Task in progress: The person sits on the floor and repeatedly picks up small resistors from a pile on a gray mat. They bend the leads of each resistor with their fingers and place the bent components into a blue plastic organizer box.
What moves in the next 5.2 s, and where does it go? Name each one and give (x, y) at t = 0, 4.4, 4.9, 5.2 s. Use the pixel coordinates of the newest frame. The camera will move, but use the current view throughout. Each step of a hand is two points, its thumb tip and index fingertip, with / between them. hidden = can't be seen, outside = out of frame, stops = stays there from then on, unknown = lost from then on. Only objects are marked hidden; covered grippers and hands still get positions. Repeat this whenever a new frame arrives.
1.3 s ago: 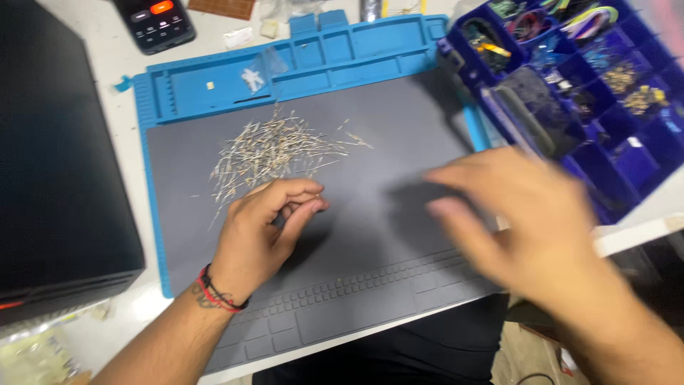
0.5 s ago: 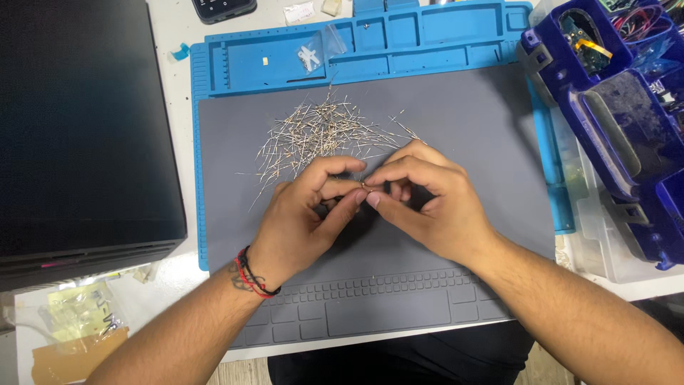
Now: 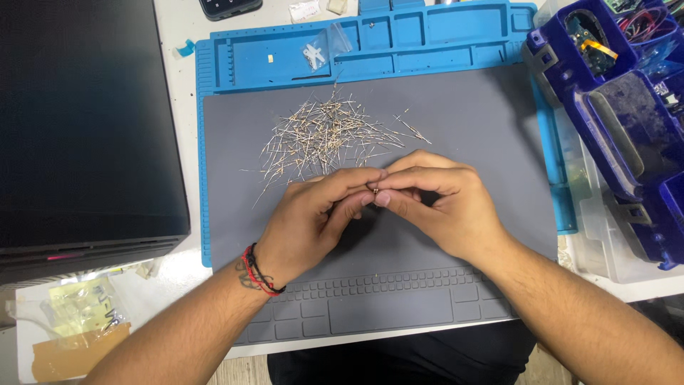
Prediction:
left hand: (368, 198)/(380, 174) (375, 217)/(369, 197) stops

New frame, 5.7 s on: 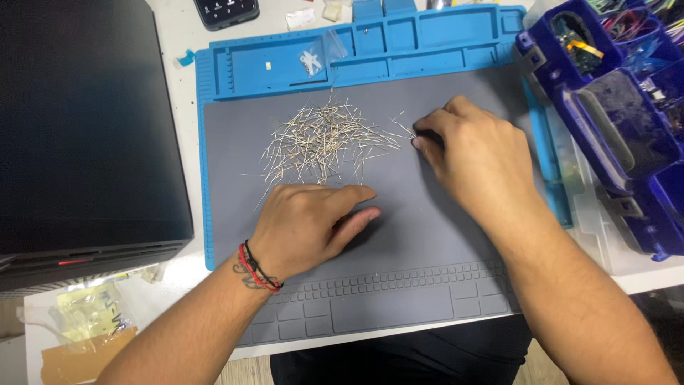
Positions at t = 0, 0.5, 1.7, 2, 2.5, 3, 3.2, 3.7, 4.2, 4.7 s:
pile of resistors: (321, 139) (321, 139) (321, 139) (321, 139) (321, 139) (309, 144) (317, 141) (329, 143) (333, 144) (336, 140)
left hand: (372, 214)/(367, 199) (368, 211)/(365, 195) (365, 211)/(364, 199) (363, 209)/(362, 197) (383, 265)/(344, 260) (383, 272)/(339, 261) (357, 204)/(323, 214) (326, 174)/(326, 151) (302, 156)/(323, 137) (287, 162)/(315, 133)
right hand: (422, 140)/(423, 129) (419, 137)/(418, 128) outside outside (447, 127)/(440, 110) (338, 184)/(318, 150) (351, 172)/(349, 157) (362, 155)/(363, 147) (386, 124)/(372, 117) (413, 115)/(383, 78)

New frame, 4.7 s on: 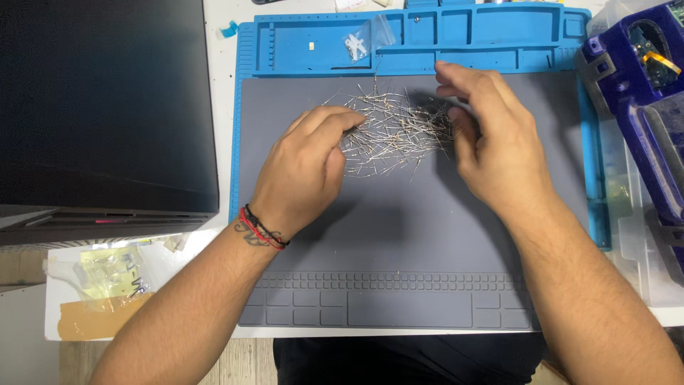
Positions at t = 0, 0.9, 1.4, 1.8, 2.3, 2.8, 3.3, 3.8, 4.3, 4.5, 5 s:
small resistor: hidden hidden (421, 122) (389, 153) (365, 138) (388, 145) (380, 212) stops
small resistor: hidden hidden hidden hidden hidden hidden (414, 126) (390, 162) (397, 157) (399, 155) (398, 162)
left hand: (324, 148)/(358, 120) (364, 161)/(368, 141) (382, 164)/(375, 119) (381, 157)/(375, 163) (360, 140)/(360, 144) (377, 155)/(373, 150) (405, 207)/(389, 198) (386, 163)/(382, 160) (380, 155)/(377, 160) (374, 152)/(370, 157) (393, 173)/(383, 153)
right hand: (463, 113)/(440, 70) (453, 119)/(448, 84) (421, 125)/(437, 92) (392, 160)/(398, 127) (407, 137)/(411, 108) (403, 140)/(405, 136) (419, 128)/(427, 123) (397, 164)/(400, 159) (408, 158)/(415, 158) (416, 155)/(424, 158) (409, 160)/(416, 164)

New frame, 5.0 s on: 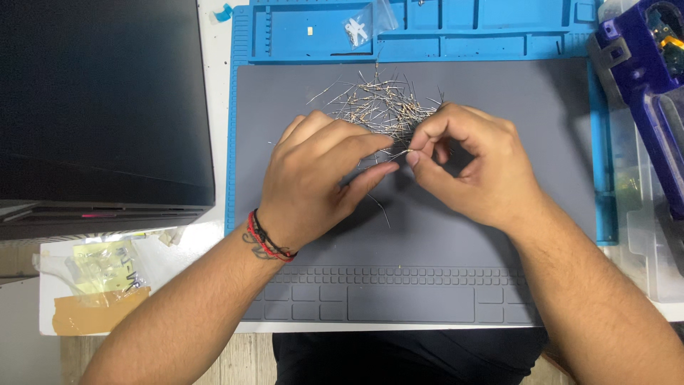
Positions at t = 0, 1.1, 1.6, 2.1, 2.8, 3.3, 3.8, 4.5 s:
small resistor: (400, 154) (403, 181) stops
small resistor: hidden (364, 129) (389, 154) (394, 159) (392, 155) (393, 159) stops
left hand: (394, 166)/(384, 145) (355, 126)/(355, 134) (383, 155)/(377, 156) (380, 158)/(384, 160) (380, 155)/(381, 156) (388, 160)/(386, 157) (390, 164)/(385, 164) (387, 160)/(379, 168)
right hand: (410, 151)/(418, 156) (394, 194)/(397, 156) (393, 161)/(399, 151) (399, 160)/(399, 152) (404, 157)/(420, 139) (398, 161)/(401, 150) (402, 162)/(401, 155) (402, 164)/(404, 159)

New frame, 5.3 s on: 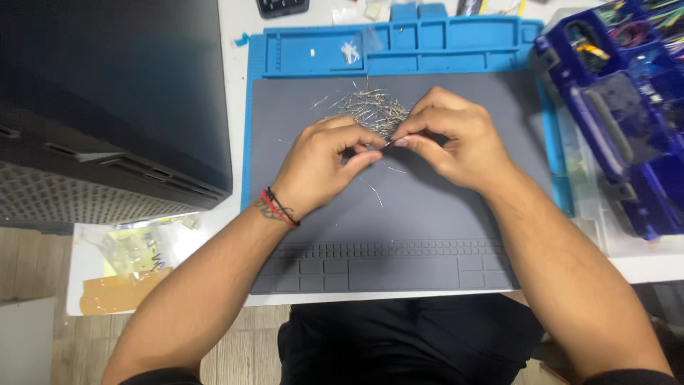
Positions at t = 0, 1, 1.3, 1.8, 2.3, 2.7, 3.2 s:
small resistor: (388, 143) (388, 142) (388, 146) (381, 143) (378, 149) (354, 134) (371, 208)
left hand: (380, 157)/(383, 147) (376, 146)/(374, 144) (379, 151)/(371, 151) (378, 149)/(369, 150) (371, 147)/(363, 149) (352, 134)/(345, 130) (356, 213)/(359, 205)
right hand: (396, 134)/(396, 135) (398, 138)/(398, 136) (394, 141)/(394, 140) (392, 138)/(387, 140) (389, 145)/(391, 131) (373, 193)/(382, 190) (409, 142)/(416, 142)

